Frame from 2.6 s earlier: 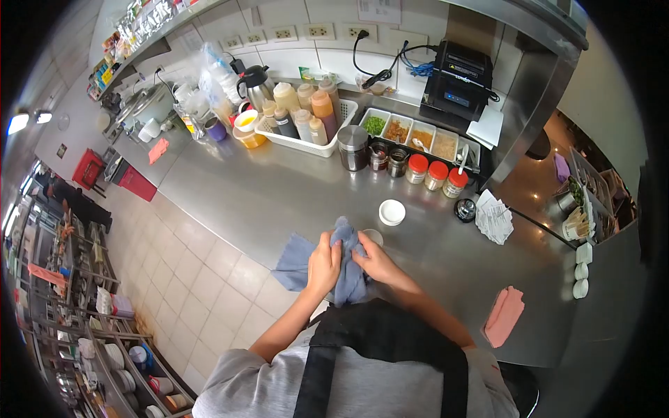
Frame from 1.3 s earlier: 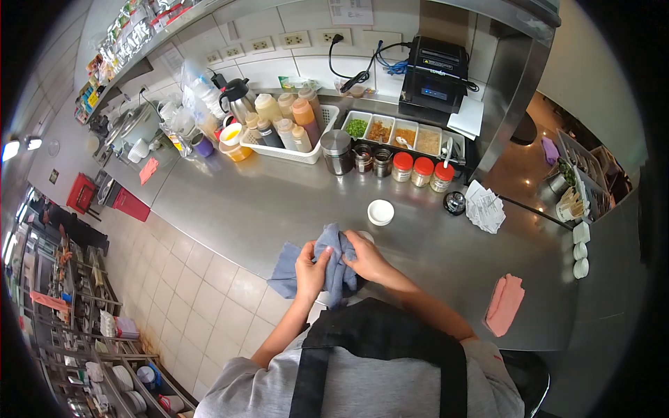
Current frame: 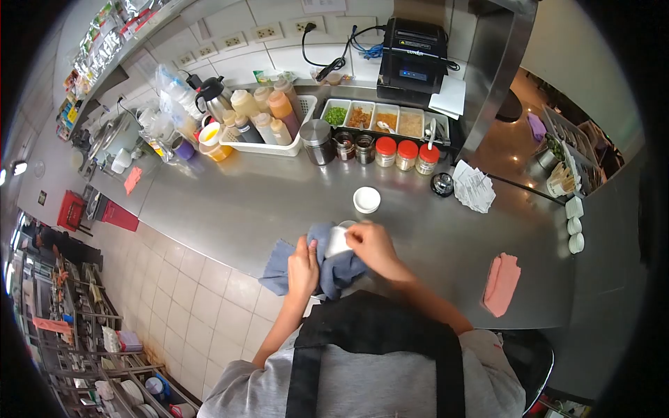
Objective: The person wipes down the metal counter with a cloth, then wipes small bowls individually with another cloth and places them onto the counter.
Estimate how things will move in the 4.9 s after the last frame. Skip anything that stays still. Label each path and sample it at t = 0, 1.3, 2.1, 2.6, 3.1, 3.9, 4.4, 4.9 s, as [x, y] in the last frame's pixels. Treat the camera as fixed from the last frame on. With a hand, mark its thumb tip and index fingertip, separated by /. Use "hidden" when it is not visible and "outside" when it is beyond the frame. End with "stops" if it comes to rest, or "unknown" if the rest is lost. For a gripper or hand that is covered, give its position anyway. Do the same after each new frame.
blue-gray cloth: [329, 266] [317, 271] [331, 282] [313, 277] [317, 267] [294, 316] [330, 265] [335, 269]
small white bowl: [337, 241] [366, 198] stops
small white bowl: hidden [354, 245] [351, 282] [302, 263] hidden hidden hidden hidden
left hand: [312, 241]/[308, 243] [322, 262]/[324, 256] [340, 268]/[337, 261] [284, 263]/[285, 258] [316, 284]/[302, 264] [282, 314]/[271, 302] [328, 273]/[318, 253] [325, 264]/[322, 245]
right hand: [350, 233]/[352, 233] [365, 241]/[370, 236] [355, 271]/[360, 265] [351, 296]/[356, 289] [327, 281]/[318, 269] [297, 300]/[283, 285] [338, 266]/[329, 245] [343, 263]/[331, 245]

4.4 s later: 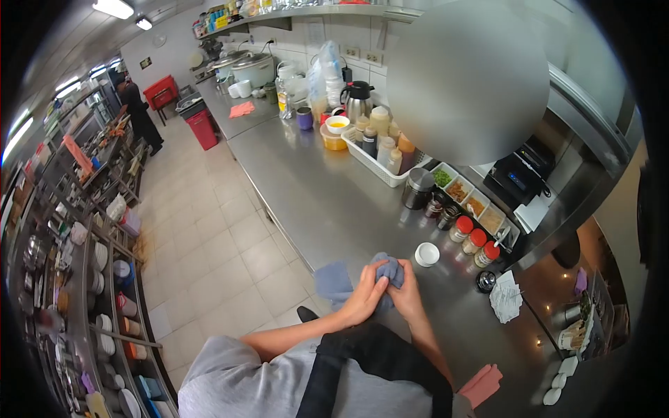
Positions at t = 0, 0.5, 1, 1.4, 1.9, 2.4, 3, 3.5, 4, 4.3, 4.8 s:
blue-gray cloth: [385, 276] [385, 282] [377, 291] [381, 291] [372, 290] [361, 286] [335, 277] [353, 282] [361, 284] [370, 285] [363, 291]
small white bowl: hidden hidden hidden hidden hidden [385, 278] [440, 253] stops
small white bowl: [401, 271] [401, 271] [401, 271] [401, 271] [401, 271] [401, 271] [401, 271] [401, 273] [414, 278] [394, 278] [387, 276]
left hand: [384, 278]/[384, 261] [385, 271]/[389, 258] [376, 275]/[381, 260] [376, 282]/[382, 267] [365, 274]/[364, 265] [369, 267]/[361, 264] [313, 245]/[318, 241] [345, 258]/[348, 251] [364, 278]/[369, 279] [380, 275]/[382, 260] [374, 268]/[375, 261]
right hand: [386, 282]/[391, 262] [392, 282]/[393, 263] [390, 283]/[394, 267] [390, 285]/[394, 265] [389, 284]/[397, 275] [389, 281]/[395, 271] [440, 257]/[444, 257] [404, 278]/[412, 276] [417, 275]/[422, 270] [396, 270]/[393, 266] [392, 270]/[388, 264]

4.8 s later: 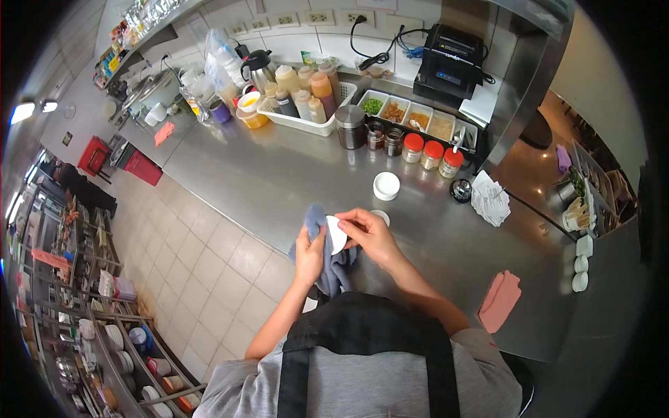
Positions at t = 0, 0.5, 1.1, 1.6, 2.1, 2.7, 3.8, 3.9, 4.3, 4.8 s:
blue-gray cloth: [326, 256] [326, 256] [331, 255] [333, 257] [323, 249] [322, 247] [336, 256] [335, 261] [338, 265] [326, 253]
small white bowl: [336, 234] [328, 235] [337, 234] [341, 240] [331, 235] [373, 189] [390, 183] stops
small white bowl: [379, 218] [379, 218] [379, 218] [379, 218] [379, 218] [379, 218] [348, 234] [342, 236] [343, 238] [315, 226]
left hand: [326, 228]/[325, 221] [320, 224]/[322, 220] [324, 223]/[326, 222] [328, 233]/[327, 219] [300, 224]/[319, 221] [284, 231]/[309, 221] [335, 240]/[329, 228] [331, 240]/[327, 233] [327, 246]/[329, 239] [299, 233]/[296, 220]
right hand: [341, 224]/[336, 219] [335, 238]/[330, 219] [338, 231]/[338, 218] [338, 235]/[341, 221] [338, 234]/[339, 226] [382, 190]/[386, 185] [348, 242]/[339, 227] [344, 245]/[334, 228] [344, 244]/[341, 230] [345, 258]/[347, 251]

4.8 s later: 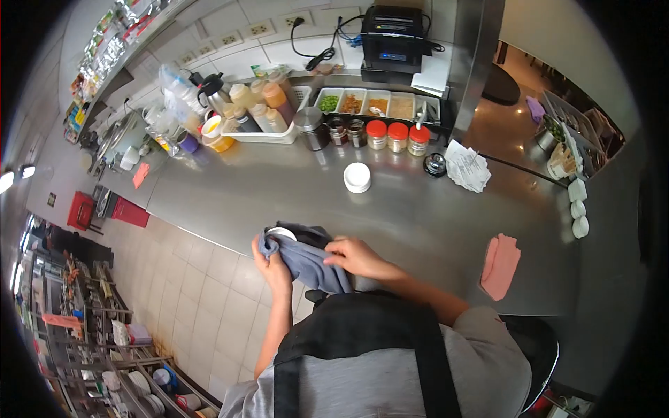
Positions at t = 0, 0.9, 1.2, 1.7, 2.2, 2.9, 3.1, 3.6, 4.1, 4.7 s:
blue-gray cloth: [306, 258] [321, 259] [332, 263] [328, 265] [332, 263] [384, 261] [409, 259] [456, 250] [448, 254] [416, 253]
small white bowl: [280, 235] [296, 226] [321, 230] [358, 174] hidden hidden hidden hidden hidden hidden
stack of small white bowls: [358, 178] [358, 178] [358, 178] [358, 178] [358, 180] [540, 238] [569, 254] [582, 266] stops
stack of small white bowls: [580, 228] [580, 228] [580, 228] [580, 228] [580, 228] [580, 228] [580, 228] [580, 228] [581, 226] [464, 209]
left hand: [276, 245]/[271, 233] [286, 249]/[280, 222] [303, 245]/[301, 231] [296, 252]/[295, 249] [301, 252]/[299, 247] [399, 233]/[398, 229] [426, 232]/[424, 226] [459, 231]/[461, 221] [449, 236]/[447, 227] [403, 237]/[391, 234]
right hand: [326, 259]/[328, 251] [326, 239]/[330, 239] [329, 229]/[330, 228] [364, 169]/[373, 158] [358, 195]/[352, 172] [532, 245]/[548, 229] [561, 257]/[576, 252] [587, 235]/[597, 234] [573, 228]/[585, 221] [460, 222]/[465, 198]

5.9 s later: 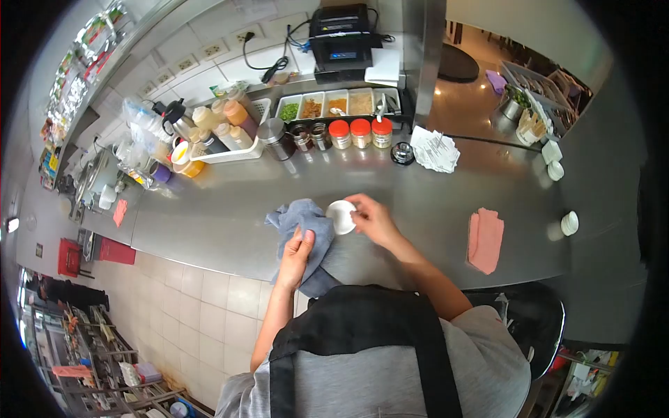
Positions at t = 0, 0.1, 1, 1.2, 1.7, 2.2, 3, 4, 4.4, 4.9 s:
blue-gray cloth: [305, 238] [315, 235] [322, 244] [311, 246] [309, 225] [310, 239] [315, 242] [312, 254] [277, 237] [285, 228]
small white bowl: [341, 216] [346, 230] [329, 210] [316, 217] [322, 217] [316, 213] [372, 194] [320, 228] [325, 226] [320, 235]
left hand: [309, 234]/[316, 228] [327, 235]/[324, 222] [318, 227]/[318, 207] [304, 219]/[305, 213] [288, 218]/[305, 211] [307, 211]/[304, 209] [275, 222]/[295, 218] [288, 217]/[295, 210] [227, 212]/[229, 194] [313, 225]/[305, 220]
right hand: [352, 215]/[347, 204] [342, 224]/[336, 214] [331, 218]/[328, 209] [318, 222]/[319, 214] [322, 225]/[325, 224] [320, 227]/[326, 224] [378, 198]/[381, 192] [330, 224]/[334, 218] [336, 222]/[338, 217] [326, 230]/[329, 225]

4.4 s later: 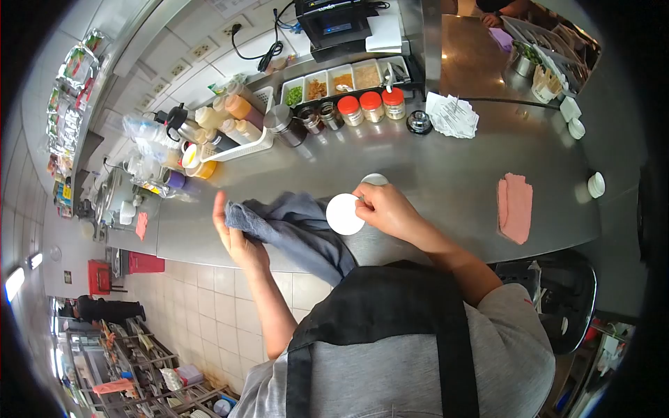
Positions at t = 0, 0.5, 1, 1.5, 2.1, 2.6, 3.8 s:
blue-gray cloth: [296, 230] [304, 218] [311, 227] [316, 218] [319, 218] [320, 222] [308, 214]
small white bowl: [345, 213] [340, 223] [383, 178] [414, 178] stops
small white bowl: hidden hidden hidden [374, 188] [377, 185] [371, 182] [346, 213]
left hand: [240, 212]/[240, 193] [334, 211]/[324, 208] [265, 205]/[272, 193] [341, 232]/[323, 216] [336, 236]/[328, 224] [336, 247]/[332, 248] [282, 223]/[294, 212]
right hand: [357, 206]/[358, 200] [348, 215]/[350, 210] [396, 175]/[397, 171] [419, 173]/[426, 168] [387, 185]/[389, 176] [383, 180]/[383, 169] [354, 208]/[355, 205]

